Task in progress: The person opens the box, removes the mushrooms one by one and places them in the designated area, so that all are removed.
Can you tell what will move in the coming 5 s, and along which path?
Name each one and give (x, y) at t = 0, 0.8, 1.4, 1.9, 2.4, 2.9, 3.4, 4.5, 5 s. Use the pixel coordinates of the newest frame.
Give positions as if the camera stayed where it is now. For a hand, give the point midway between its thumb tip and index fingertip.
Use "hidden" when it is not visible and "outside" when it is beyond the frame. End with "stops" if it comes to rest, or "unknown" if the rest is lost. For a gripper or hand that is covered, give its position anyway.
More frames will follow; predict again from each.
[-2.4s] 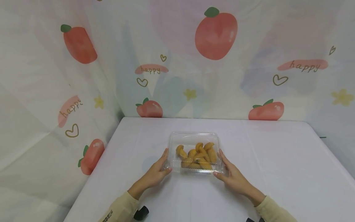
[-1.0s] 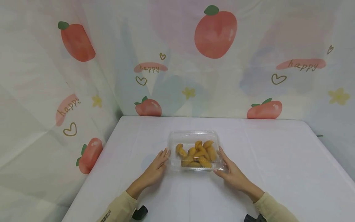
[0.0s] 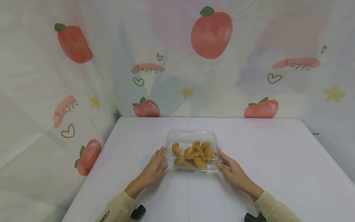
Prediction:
left hand: (173, 156) (173, 157) (171, 146) (170, 139) (171, 129) (171, 125) (171, 123) (173, 125) (173, 125)
right hand: (222, 155) (224, 154) (226, 148) (227, 141) (225, 135) (222, 131) (221, 128) stops

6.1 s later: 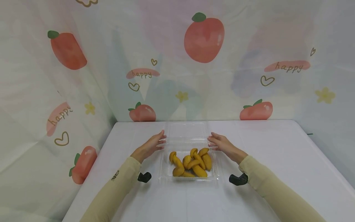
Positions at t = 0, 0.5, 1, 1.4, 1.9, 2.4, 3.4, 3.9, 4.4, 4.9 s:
left hand: (172, 132) (169, 131) (165, 132) (166, 142) (170, 152) stops
right hand: (215, 135) (216, 135) (218, 135) (219, 136) (217, 138) (211, 143) (207, 148) (207, 147) (202, 154) (202, 160)

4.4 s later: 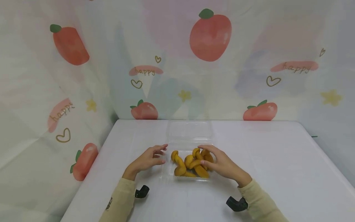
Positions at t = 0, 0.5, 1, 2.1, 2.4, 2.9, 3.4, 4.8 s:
yellow-brown mushroom: (199, 168) (199, 168) (199, 168) (198, 168) (198, 168) (199, 168) (199, 167) (201, 158)
right hand: (205, 154) (205, 160) (203, 163) (204, 165) (204, 166) (204, 167) (204, 167) (203, 154)

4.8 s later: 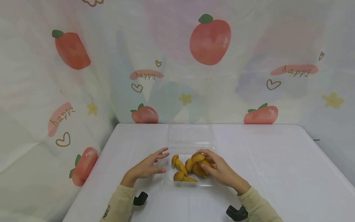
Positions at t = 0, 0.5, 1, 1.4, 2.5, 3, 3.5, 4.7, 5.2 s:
yellow-brown mushroom: (202, 162) (206, 157) (211, 150) (214, 148) (225, 142) (231, 142) (233, 146) (234, 149) (235, 149)
right hand: (204, 158) (209, 154) (216, 147) (220, 146) (230, 141) (234, 142) (237, 147) (240, 149) (241, 149)

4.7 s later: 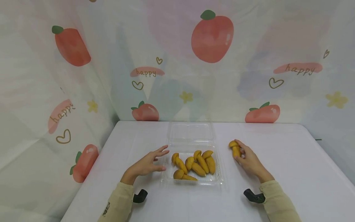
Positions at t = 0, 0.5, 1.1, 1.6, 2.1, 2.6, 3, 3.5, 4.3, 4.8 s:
right hand: (241, 148) (241, 148) (243, 142) (235, 140) (222, 145) (204, 156) (194, 169) (192, 175) (193, 171) (197, 167)

